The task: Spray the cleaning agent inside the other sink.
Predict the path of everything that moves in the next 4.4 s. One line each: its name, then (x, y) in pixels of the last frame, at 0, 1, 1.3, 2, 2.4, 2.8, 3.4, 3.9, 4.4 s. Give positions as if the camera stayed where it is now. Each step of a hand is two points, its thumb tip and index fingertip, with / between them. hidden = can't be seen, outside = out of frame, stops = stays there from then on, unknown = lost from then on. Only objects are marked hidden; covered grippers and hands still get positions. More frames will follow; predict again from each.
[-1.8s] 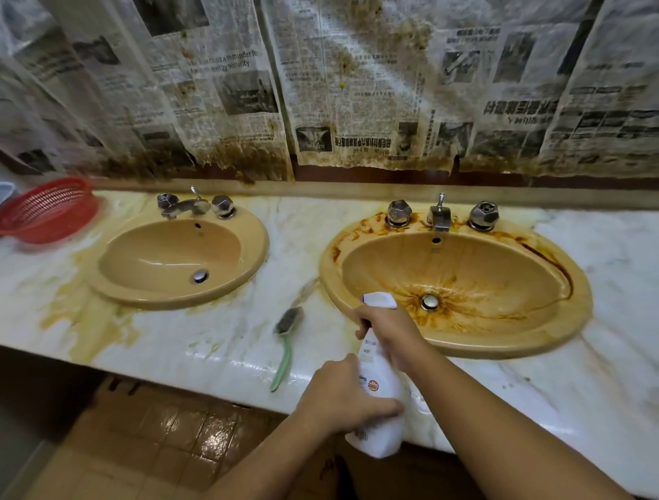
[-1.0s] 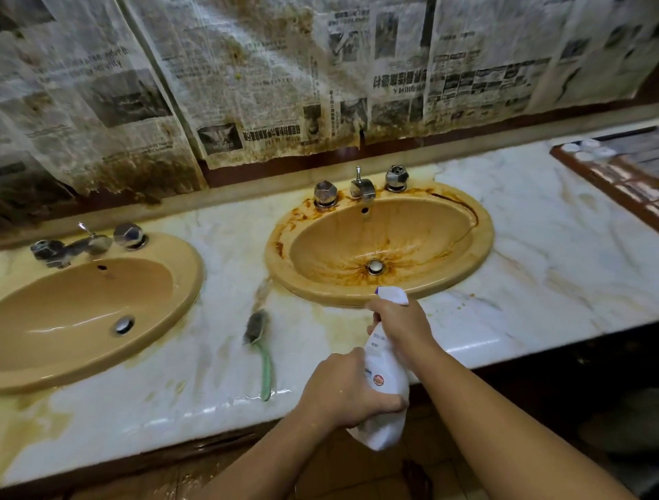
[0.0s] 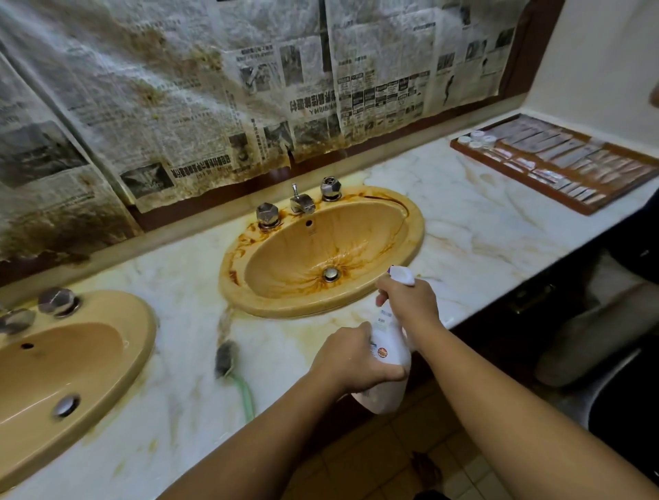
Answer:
white spray bottle with blue trigger: (388, 344) (446, 263) (450, 243) (435, 213) (424, 207) (413, 205) (405, 201) (381, 203) (354, 215)
left hand: (405, 369)/(373, 350) (465, 280)/(433, 273) (473, 256)/(443, 254) (458, 222)/(430, 219) (445, 214)/(417, 216) (437, 207)/(409, 213) (425, 205)/(398, 206) (401, 209)/(375, 211) (373, 218)/(349, 225)
right hand: (381, 288)/(380, 300) (435, 223)/(439, 232) (437, 207)/(441, 214) (416, 182)/(423, 189) (402, 177)/(409, 182) (386, 173)/(393, 181) (382, 174)/(387, 177) (360, 172)/(362, 182) (331, 190)/(334, 194)

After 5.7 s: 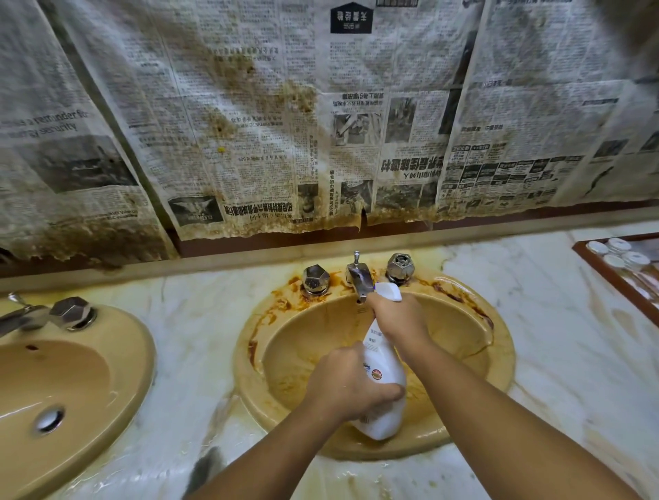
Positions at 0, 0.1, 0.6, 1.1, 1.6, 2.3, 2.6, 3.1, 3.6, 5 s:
white spray bottle with blue trigger: (382, 365) (374, 365) (339, 361) (367, 357) (422, 357) (522, 412) (524, 436) (408, 491) outside outside
green-handled scrub brush: (204, 471) (204, 471) (204, 471) (204, 471) (204, 471) (204, 471) (204, 471) (204, 471) (204, 471) (225, 494)
left hand: (402, 386)/(364, 370) (394, 386)/(358, 371) (359, 379)/(330, 364) (383, 382)/(357, 362) (434, 385)/(410, 361) (530, 442)/(507, 409) (527, 477)/(505, 411) outside/(386, 447) outside/(185, 483) outside
right hand: (370, 304)/(380, 315) (362, 303)/(369, 314) (325, 302)/(329, 312) (362, 298)/(366, 313) (424, 304)/(424, 316) (506, 346)/(502, 342) (509, 387)/(507, 371) (415, 484)/(402, 425) outside/(187, 481) outside/(219, 467)

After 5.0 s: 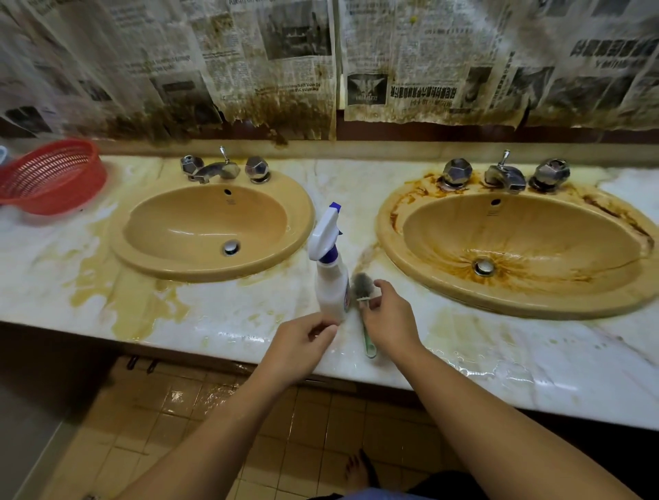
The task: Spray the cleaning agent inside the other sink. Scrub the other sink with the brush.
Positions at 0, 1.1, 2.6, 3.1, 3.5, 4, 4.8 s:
green-handled scrub brush: (366, 309) (449, 251) (431, 277) (444, 275) (432, 272) (419, 273) (458, 276)
left hand: (334, 329)/(340, 328) (419, 235)/(407, 227) (404, 227)/(394, 219) stops
right hand: (363, 302)/(374, 281) (465, 245)/(456, 246) (449, 270)/(438, 268) (462, 270)/(460, 265) (445, 270)/(435, 264) (437, 263)/(426, 265) (466, 274)/(467, 282)

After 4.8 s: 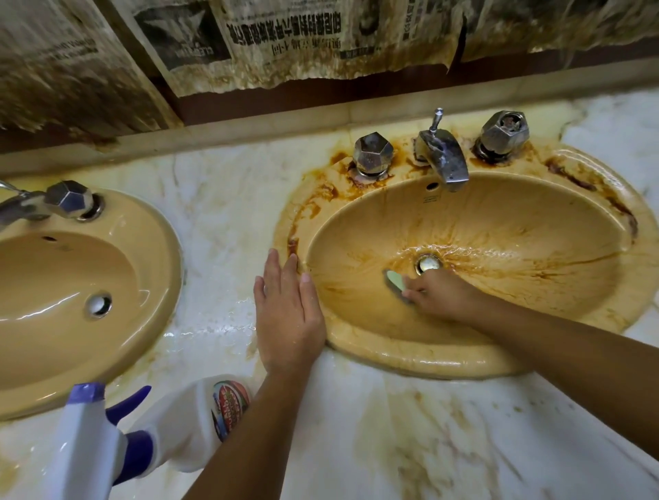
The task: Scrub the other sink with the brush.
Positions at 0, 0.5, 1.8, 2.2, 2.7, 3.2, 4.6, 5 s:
green-handled scrub brush: (398, 283) (382, 257) (377, 291) (403, 290) (352, 283) (338, 298) (370, 291) (382, 319)
right hand: (405, 295)/(409, 297) (382, 266)/(385, 275) (384, 298)/(390, 305) (408, 302)/(416, 307) (356, 287)/(361, 298) (346, 310)/(344, 312) (374, 298)/(383, 302) (393, 323)/(411, 343)

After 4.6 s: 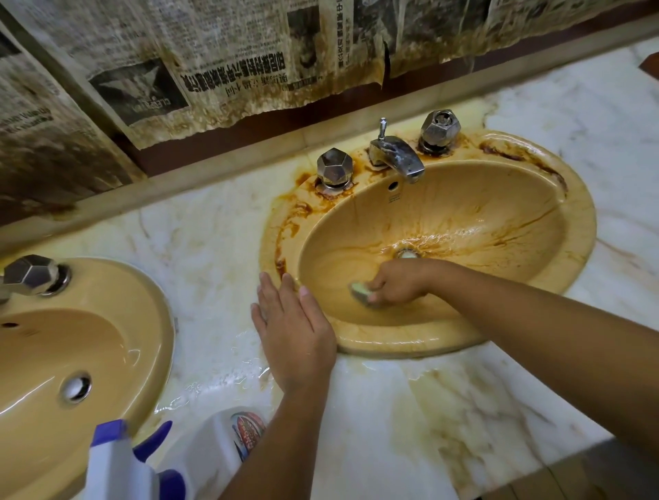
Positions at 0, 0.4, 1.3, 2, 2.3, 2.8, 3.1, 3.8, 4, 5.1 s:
green-handled scrub brush: (362, 294) (383, 313) (497, 304) (474, 270) (421, 292) (407, 271) (407, 296) (380, 317) (403, 306) (421, 271)
left hand: (299, 292)/(281, 274) (299, 291)/(282, 273) (487, 313)/(513, 318) (465, 259)/(474, 292) (421, 282)/(396, 294) (399, 272)/(400, 276) (404, 289)/(413, 294) (371, 308)/(375, 315) (392, 300)/(379, 309) (417, 276)/(430, 271)
right hand: (369, 299)/(377, 302) (394, 313)/(415, 327) (505, 298)/(492, 288) (512, 280)/(497, 264) (494, 304)/(473, 291) (480, 306)/(476, 289) (480, 306)/(474, 292) (480, 306)/(477, 299) (480, 305)/(478, 299) (495, 299)/(490, 280)

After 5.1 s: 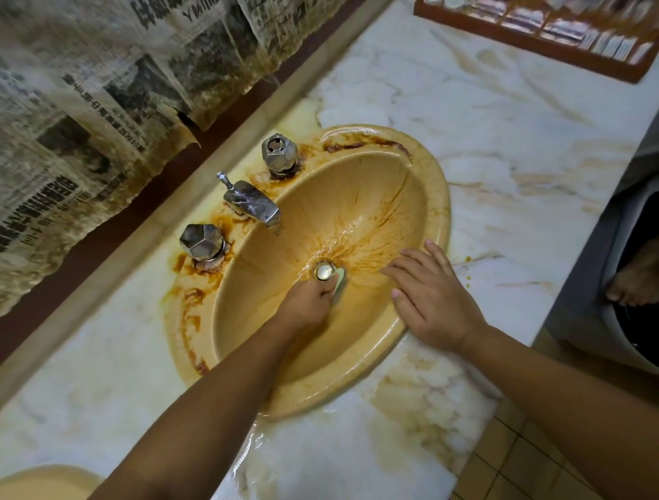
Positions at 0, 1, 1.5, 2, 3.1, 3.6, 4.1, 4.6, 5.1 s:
green-handled scrub brush: (337, 281) (352, 280) (378, 273) (398, 256) (360, 272) (349, 261) (394, 238) (402, 241) (362, 260)
left hand: (335, 289)/(345, 276) (348, 285)/(350, 295) (372, 280)/(378, 292) (392, 266)/(394, 277) (358, 287)/(355, 288) (352, 277)/(342, 268) (388, 250)/(394, 262) (397, 254)/(398, 275) (365, 276)/(359, 275)
right hand: (397, 287)/(388, 268) (403, 283)/(393, 252) (427, 272)/(440, 229) (428, 265)/(445, 223) (430, 265)/(433, 224) (429, 223)/(420, 186) stops

